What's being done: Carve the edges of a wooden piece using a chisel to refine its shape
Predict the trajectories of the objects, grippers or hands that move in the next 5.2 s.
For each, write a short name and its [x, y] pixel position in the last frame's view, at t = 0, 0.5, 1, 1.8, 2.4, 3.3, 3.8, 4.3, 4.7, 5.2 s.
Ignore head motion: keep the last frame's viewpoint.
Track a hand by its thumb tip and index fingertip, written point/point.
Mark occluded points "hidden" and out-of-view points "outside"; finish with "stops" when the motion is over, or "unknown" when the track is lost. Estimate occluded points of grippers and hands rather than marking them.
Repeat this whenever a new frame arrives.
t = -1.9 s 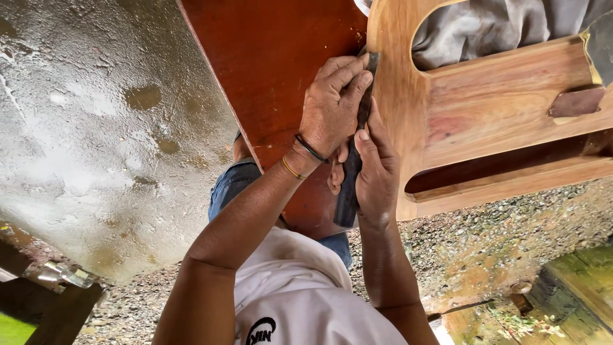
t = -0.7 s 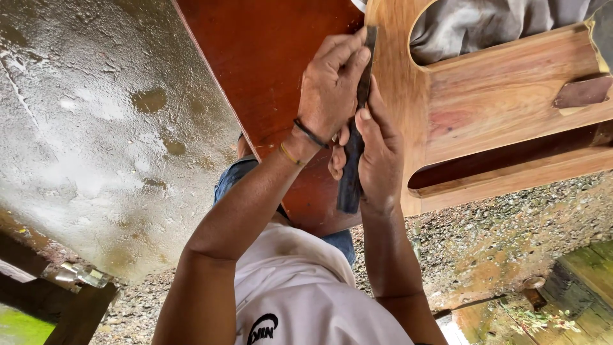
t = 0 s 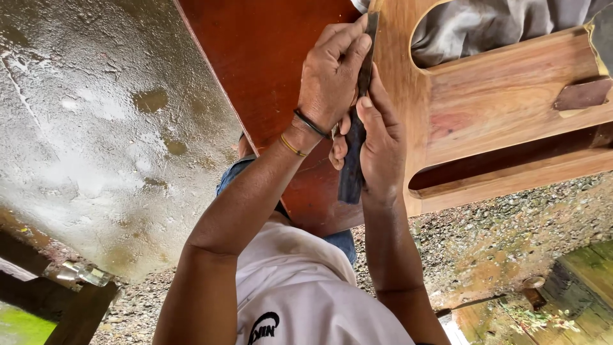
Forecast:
chisel with dark handle: [360, 107] [358, 143] [364, 135] [390, 123] [371, 185] [338, 154] [320, 136] [321, 137] [326, 136] [335, 134]
left hand: [365, 40]/[369, 19] [364, 81]/[368, 62] [367, 73]/[368, 53] [363, 61]/[364, 36] [361, 109]/[361, 77] [355, 105]/[360, 86] [354, 91]/[365, 75] [356, 91]/[365, 76] [357, 92]/[367, 70] [361, 89]/[370, 67]
right hand: [363, 101]/[372, 65] [362, 137]/[369, 103] [367, 130]/[371, 95] [394, 127]/[397, 109] [373, 187]/[384, 152] [342, 150]/[358, 119] [325, 128]/[349, 104] [324, 128]/[350, 106] [328, 128]/[349, 105] [336, 129]/[356, 104]

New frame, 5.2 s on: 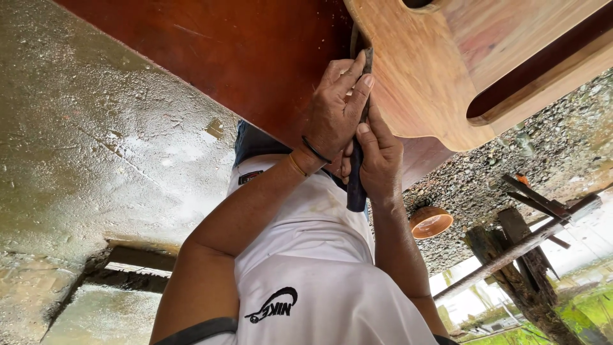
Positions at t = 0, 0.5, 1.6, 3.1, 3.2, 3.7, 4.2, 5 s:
chisel with dark handle: [361, 129] [374, 118] [372, 122] [382, 141] [382, 135] [387, 131] [389, 122] [440, 152]
left hand: [367, 80]/[366, 53] [369, 70]/[363, 46] [372, 78]/[368, 50] [379, 94]/[373, 70] [381, 91]/[371, 66] [381, 87]/[372, 63] [378, 81]/[365, 56] [376, 111]/[373, 88]
right hand: [359, 126]/[368, 93] [373, 117]/[375, 80] [371, 122]/[374, 87] [384, 138]/[381, 101] [385, 134]/[380, 97] [391, 127]/[381, 95] [391, 121]/[382, 88] [442, 156]/[443, 116]

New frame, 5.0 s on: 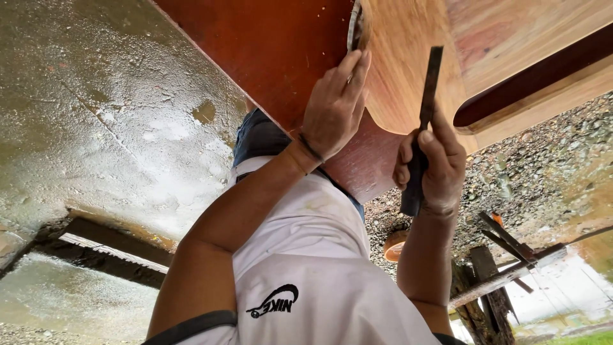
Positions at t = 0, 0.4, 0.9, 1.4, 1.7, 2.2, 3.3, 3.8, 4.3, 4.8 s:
chisel with dark handle: [422, 131] [405, 132] [357, 132] [351, 129] [350, 127] [344, 127] [340, 119] [341, 127] [350, 132] [348, 130]
left hand: [365, 85]/[365, 54] [365, 71]/[361, 36] [358, 83]/[354, 57] [355, 74]/[358, 50] [353, 71]/[358, 47] [353, 70]/[357, 48] [351, 61]/[357, 39] [342, 80]/[339, 54] [357, 76]/[357, 56] [355, 71]/[360, 54]
right hand: [423, 134]/[430, 95] [405, 133]/[410, 96] [359, 126]/[363, 94] [353, 120]/[358, 86] [351, 117]/[353, 83] [344, 116]/[352, 83] [342, 108]/[346, 77] [340, 127]/[349, 91] [353, 125]/[355, 90] [350, 121]/[352, 86]

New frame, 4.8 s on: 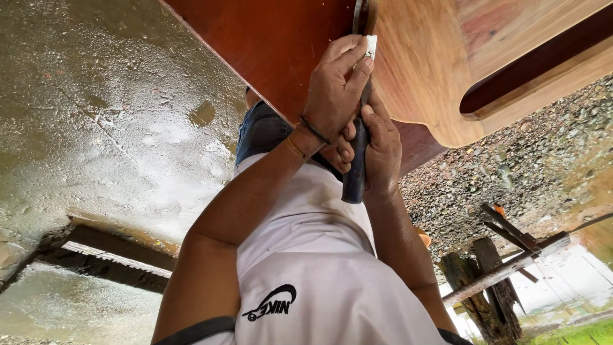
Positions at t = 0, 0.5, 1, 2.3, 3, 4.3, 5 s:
chisel with dark handle: [361, 119] [363, 116] [409, 109] [370, 109] [369, 107] [361, 118] [360, 112]
left hand: [366, 60]/[371, 42] [369, 58]/[372, 38] [360, 62]/[363, 31] [367, 56]/[367, 55] [365, 53]/[366, 53] [360, 61]/[363, 62] [363, 52]/[364, 55]
right hand: [364, 108]/[365, 75] [367, 108]/[363, 76] [412, 118]/[423, 82] [364, 121]/[378, 96] [363, 120]/[377, 95] [355, 131]/[372, 101] [357, 122]/[373, 94]

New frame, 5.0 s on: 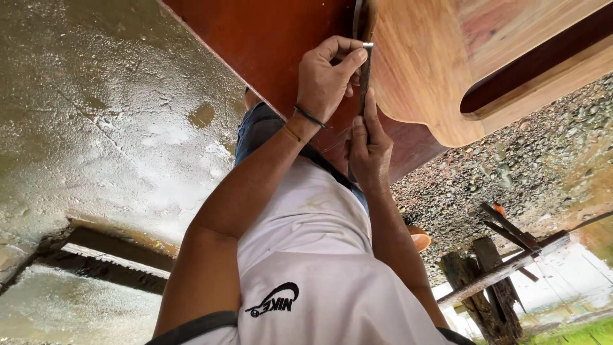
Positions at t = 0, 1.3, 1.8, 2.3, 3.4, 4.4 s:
chisel with dark handle: [361, 110] [354, 109] [356, 104] [354, 103] [362, 96] [360, 109]
left hand: [363, 51]/[365, 53] [360, 48]/[365, 49] [364, 43]/[369, 44] [363, 40]/[367, 43] [363, 28]/[366, 31] [365, 53]/[367, 42]
right hand: [357, 121]/[373, 92] [347, 118]/[365, 90] [347, 114]/[366, 86] [346, 111]/[365, 85] [355, 103]/[372, 76] [356, 117]/[372, 89]

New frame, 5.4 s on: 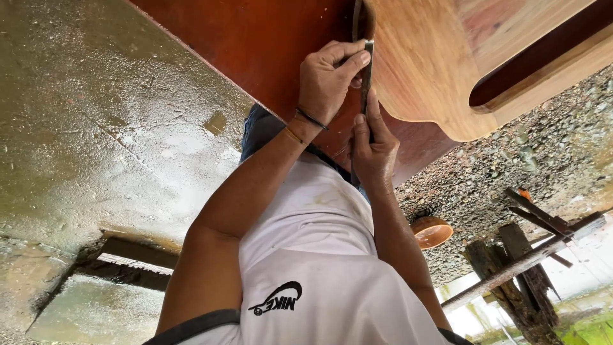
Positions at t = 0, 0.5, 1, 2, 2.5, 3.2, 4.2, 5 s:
chisel with dark handle: [363, 111] [428, 121] [369, 135] [369, 130] [369, 129] [368, 130] [366, 120] [366, 125]
left hand: [366, 54]/[368, 43] [375, 38]/[367, 50] [363, 88]/[367, 84] [365, 81]/[365, 79] [365, 79]/[364, 79] [365, 78]/[365, 83] [366, 65]/[365, 72] [362, 75]/[364, 79]
right hand: [360, 119]/[374, 93] [419, 132]/[439, 100] [369, 140]/[377, 113] [368, 135]/[377, 108] [368, 135]/[377, 108] [367, 136]/[377, 109] [365, 125]/[375, 97] [363, 132]/[375, 107]

